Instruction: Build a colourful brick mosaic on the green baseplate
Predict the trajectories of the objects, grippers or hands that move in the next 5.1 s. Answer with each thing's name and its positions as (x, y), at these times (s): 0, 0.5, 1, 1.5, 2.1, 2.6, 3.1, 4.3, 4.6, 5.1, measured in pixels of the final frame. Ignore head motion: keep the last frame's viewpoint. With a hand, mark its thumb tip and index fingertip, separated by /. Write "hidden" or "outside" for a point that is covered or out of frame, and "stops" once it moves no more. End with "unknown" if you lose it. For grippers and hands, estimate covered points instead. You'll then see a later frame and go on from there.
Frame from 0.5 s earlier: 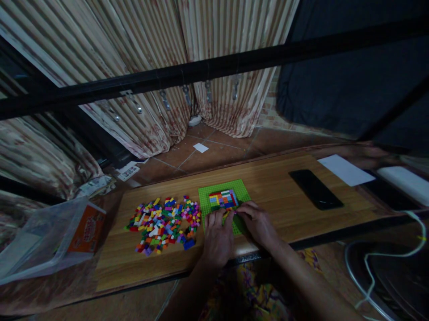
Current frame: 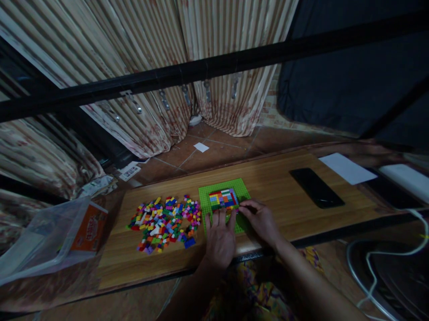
left hand: (230, 225)/(235, 212) (231, 226)/(236, 211) (231, 227)/(235, 212) (192, 248)/(192, 230) (185, 254)/(183, 236) (185, 254)/(183, 237) (198, 250)/(200, 234) (238, 233)/(234, 213) stops
right hand: (241, 207)/(239, 207) (238, 208)/(239, 206) (237, 209)/(239, 208) (256, 206)/(255, 208) (211, 243)/(205, 242) (195, 234)/(193, 232) (221, 231)/(216, 229) (235, 214)/(232, 212) (233, 212)/(233, 214) (232, 210)/(236, 209)

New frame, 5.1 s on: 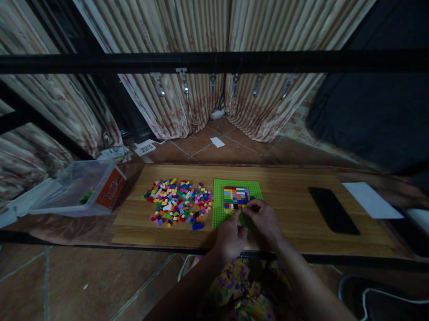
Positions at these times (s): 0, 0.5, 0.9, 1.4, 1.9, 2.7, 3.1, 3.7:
left hand: (245, 230)/(243, 211) (192, 241)/(193, 227) (187, 242)/(190, 227) (160, 237)/(162, 229) (159, 229)/(162, 223) (240, 213)/(243, 211) (241, 212)/(243, 210) (242, 210)/(244, 207)
right hand: (244, 208)/(247, 208) (248, 214)/(246, 214) (207, 227)/(199, 225) (199, 228)/(194, 226) (201, 226)/(195, 227) (259, 230)/(254, 227) (258, 222)/(253, 220) (255, 213)/(250, 211)

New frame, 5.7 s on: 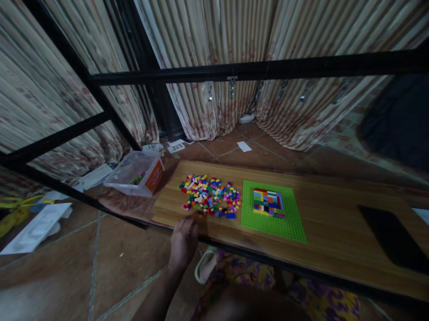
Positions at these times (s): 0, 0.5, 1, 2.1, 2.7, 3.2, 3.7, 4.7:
small orange brick: hidden hidden hidden hidden (202, 191) (207, 191) (209, 190) (210, 196)
left hand: (195, 225)/(199, 217) (187, 219)/(190, 214) (190, 209)/(190, 200) (186, 201)/(187, 201) (206, 194)/(207, 193) (210, 191)/(210, 192) (212, 191)/(211, 192) (210, 196)/(212, 191)

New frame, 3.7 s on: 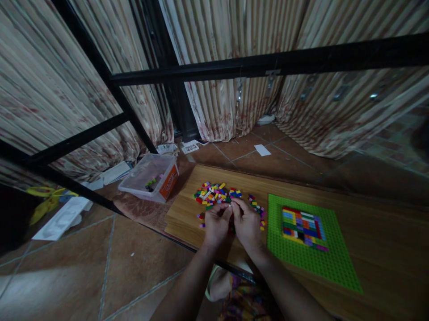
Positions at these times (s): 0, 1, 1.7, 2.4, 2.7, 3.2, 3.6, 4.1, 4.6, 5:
long white brick: hidden hidden hidden hidden hidden hidden (287, 230) (323, 232) (338, 232) (335, 233)
small orange brick: (230, 204) (231, 212) (232, 218) hidden hidden hidden hidden hidden hidden hidden
left hand: (234, 207)/(232, 207) (231, 212)/(233, 206) (230, 218)/(228, 213) (204, 200)/(206, 198) (204, 199)/(206, 198) (202, 198)/(204, 196) (248, 230)/(251, 236) (277, 232)/(282, 235) (283, 230)/(287, 232) (283, 230)/(286, 230)
right hand: (235, 204)/(230, 200) (235, 206)/(229, 207) (234, 222)/(226, 213) (243, 221)/(237, 218) (244, 221)/(238, 219) (251, 221)/(243, 219) (260, 238)/(252, 227) (305, 240)/(299, 237) (308, 235)/(307, 232) (308, 234)/(320, 227)

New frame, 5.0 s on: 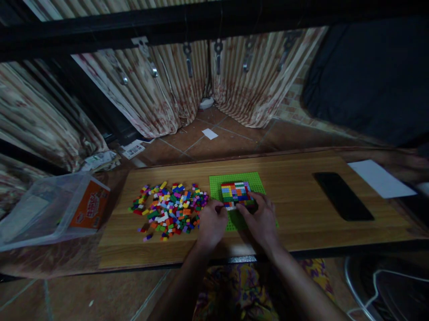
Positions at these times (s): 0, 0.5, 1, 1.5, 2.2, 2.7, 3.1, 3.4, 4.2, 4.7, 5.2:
green baseplate with brick mosaic: (238, 200) (238, 200) (238, 202) (269, 220) (258, 217) stops
long white brick: (231, 209) (230, 208) (244, 198) stops
left hand: (223, 209)/(226, 207) (223, 209)/(226, 206) (220, 223)/(223, 212) (224, 213)/(231, 197) (246, 252)/(244, 229) (239, 218)/(234, 202) (246, 189)/(242, 180) (247, 192)/(241, 180) (222, 188)/(225, 176) (245, 230)/(238, 197) (242, 226)/(232, 195)
right hand: (240, 204)/(248, 194) (239, 203)/(247, 191) (262, 214)/(262, 202) (272, 258)/(263, 244) (287, 213)/(281, 201) (297, 186)/(274, 178) unknown

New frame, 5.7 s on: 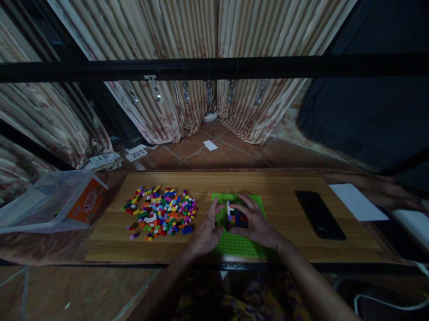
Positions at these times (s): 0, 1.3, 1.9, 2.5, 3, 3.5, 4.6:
large blue brick: (188, 230) (188, 230) (188, 230) (188, 230) (195, 234) (233, 202) (231, 201)
left hand: (221, 228)/(217, 199) (217, 218)/(224, 192) (190, 233)/(193, 213) (164, 248)/(168, 237) (166, 248)/(172, 237) (219, 201)/(222, 193) (227, 200)/(230, 193)
right hand: (232, 231)/(230, 208) (253, 233)/(251, 208) (253, 228)/(256, 209) (206, 245)/(200, 239) (198, 235)/(195, 233) (236, 204)/(233, 201) (234, 204)/(230, 202)

